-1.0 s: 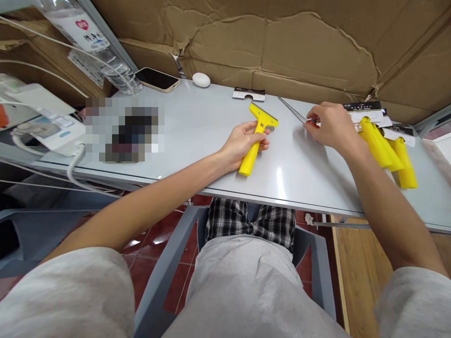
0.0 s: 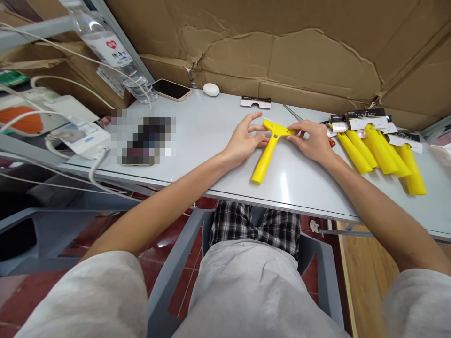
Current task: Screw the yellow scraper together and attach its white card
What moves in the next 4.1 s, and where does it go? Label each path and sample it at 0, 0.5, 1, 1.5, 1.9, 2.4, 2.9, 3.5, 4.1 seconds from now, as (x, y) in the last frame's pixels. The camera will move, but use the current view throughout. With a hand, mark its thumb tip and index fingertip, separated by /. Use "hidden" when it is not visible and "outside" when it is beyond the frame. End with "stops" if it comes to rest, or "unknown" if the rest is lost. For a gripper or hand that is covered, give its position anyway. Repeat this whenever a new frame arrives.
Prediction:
left hand: (267, 137)/(263, 115) (268, 135)/(271, 117) (267, 138)/(270, 126) (264, 135)/(267, 127) (264, 135)/(265, 126) (254, 132)/(259, 126) (256, 139)/(257, 123) (259, 142)/(258, 124) (260, 141)/(259, 125)
right hand: (285, 136)/(285, 131) (286, 137)/(285, 131) (287, 137)/(286, 133) (289, 134)/(286, 131) (292, 134)/(285, 132) (291, 142)/(288, 136) (287, 145)/(292, 132) (286, 147)/(292, 133) (284, 148)/(291, 133)

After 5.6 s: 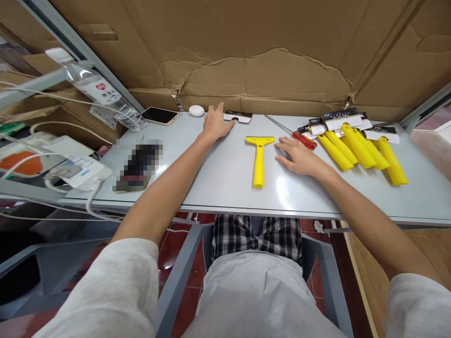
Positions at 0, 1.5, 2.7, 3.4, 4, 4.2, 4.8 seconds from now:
yellow scraper: (259, 159) (259, 159) (259, 159) (258, 158) (262, 159) (260, 161) (247, 147)
white and black card: (237, 116) (274, 135) (274, 151) (284, 147) (280, 155) (277, 151) (264, 166)
left hand: (233, 123)/(223, 103) (264, 124)/(261, 129) (277, 137)/(274, 133) (247, 148)/(267, 141) (245, 151)/(259, 141) (249, 150)/(258, 146) (243, 137)/(245, 132)
right hand: (276, 157)/(273, 145) (284, 136)/(296, 132) (271, 158)/(278, 132) (282, 147)/(289, 127) (277, 151)/(283, 140) (278, 152)/(288, 133) (274, 169)/(275, 159)

